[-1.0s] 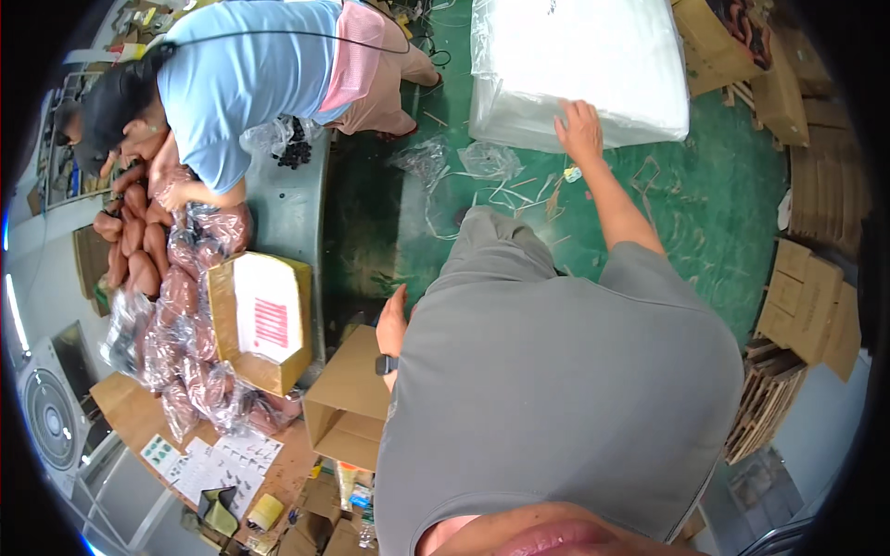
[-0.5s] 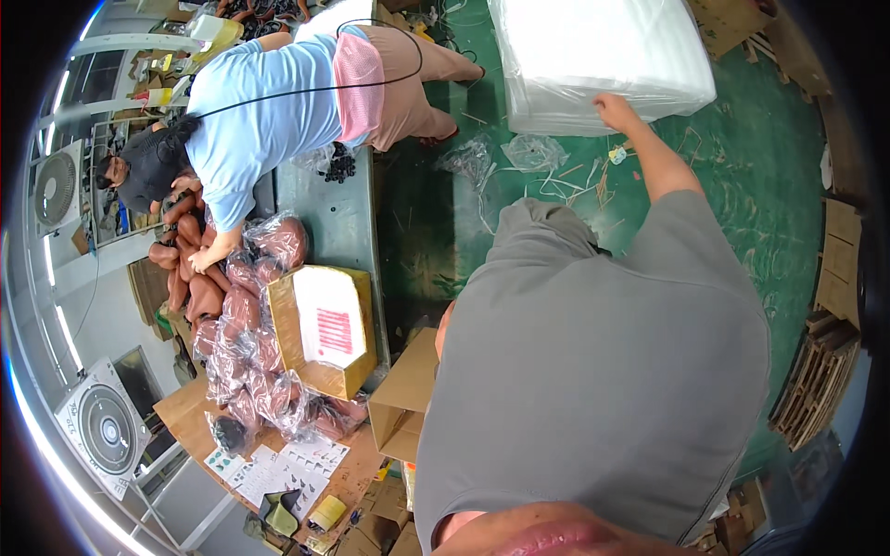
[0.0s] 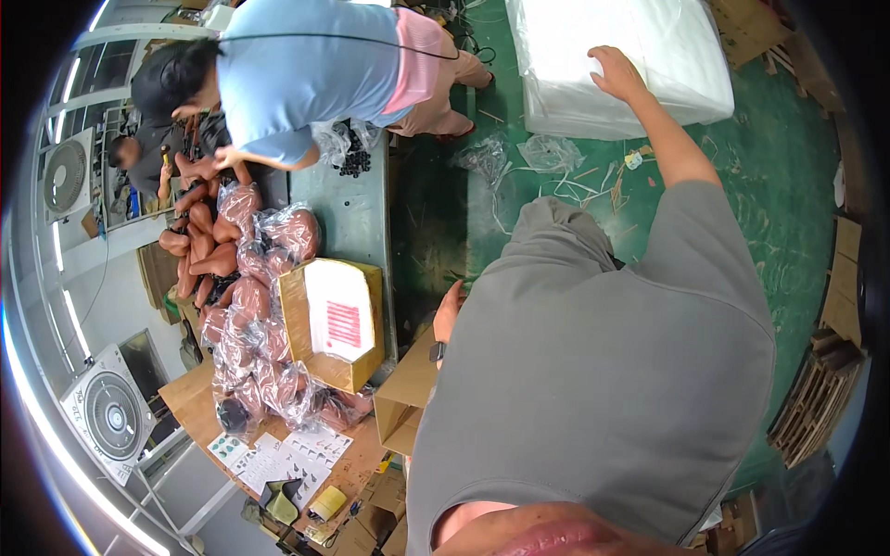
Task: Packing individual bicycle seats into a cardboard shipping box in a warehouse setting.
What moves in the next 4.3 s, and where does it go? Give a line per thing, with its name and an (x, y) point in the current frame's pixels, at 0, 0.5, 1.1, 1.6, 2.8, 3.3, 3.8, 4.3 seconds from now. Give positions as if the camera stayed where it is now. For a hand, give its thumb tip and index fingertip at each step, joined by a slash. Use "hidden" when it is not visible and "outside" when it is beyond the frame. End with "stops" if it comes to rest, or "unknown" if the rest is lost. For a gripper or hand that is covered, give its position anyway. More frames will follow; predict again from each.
white foam sheet: (619, 49) (619, 49) (553, 20) (358, 395) (465, 408) stops
bagged brown bicycle seat: hidden hidden hidden hidden (414, 474) (576, 431) (570, 393) (556, 426)
bagged brown bicycle seat: hidden hidden hidden hidden (229, 341) (293, 396) (527, 409) (523, 431)
bagged brown bicycle seat: hidden hidden hidden hidden (280, 335) hidden hidden (283, 374)
left hand: (471, 304)/(456, 284) (477, 310)/(464, 292) (448, 349)/(433, 336) (421, 439)/(412, 435) (359, 448)/(362, 442) (552, 458)/(548, 467) (554, 434)/(548, 438) (498, 430)/(500, 450)
right hand: (598, 72)/(596, 58) (591, 70)/(589, 64) (603, 19)/(608, 20) (378, 449)/(373, 457) (245, 319)/(221, 316) (294, 360)/(296, 356) (525, 386)/(526, 385) (311, 385)/(297, 385)

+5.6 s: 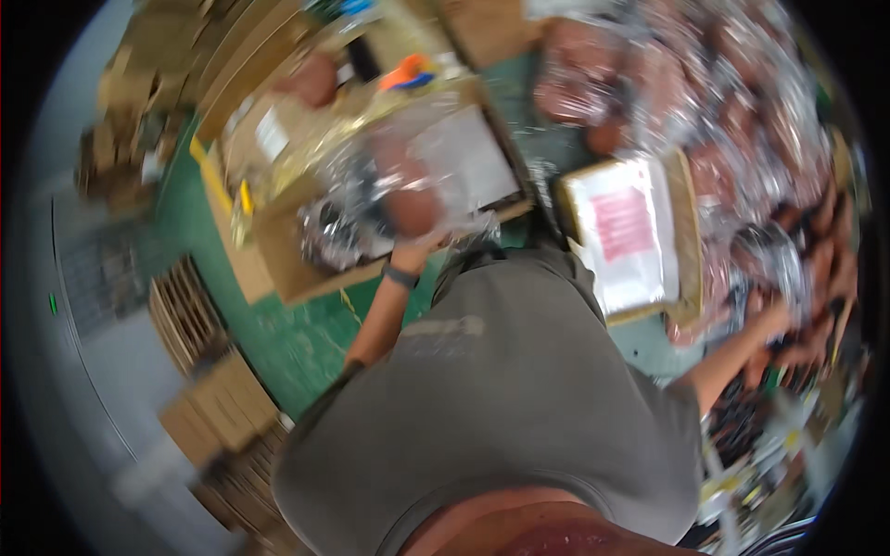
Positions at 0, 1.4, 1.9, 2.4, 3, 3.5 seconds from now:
bagged brown bicycle seat: (396, 181) (379, 221) stops
bagged brown bicycle seat: (772, 267) (431, 179) (419, 185) stops
bagged brown bicycle seat: hidden (728, 267) (719, 239) (543, 192) (501, 178) (495, 172)
left hand: (432, 244)/(433, 225) (495, 226)/(503, 193) (527, 258)/(537, 231) (464, 197)/(479, 174) (331, 252)/(313, 242) (336, 214)/(317, 220)
right hand: (762, 264)/(780, 257) (715, 255)/(733, 260) (742, 259)/(748, 260) (628, 200)/(621, 156) (470, 144)/(485, 116) (487, 133)/(519, 119)

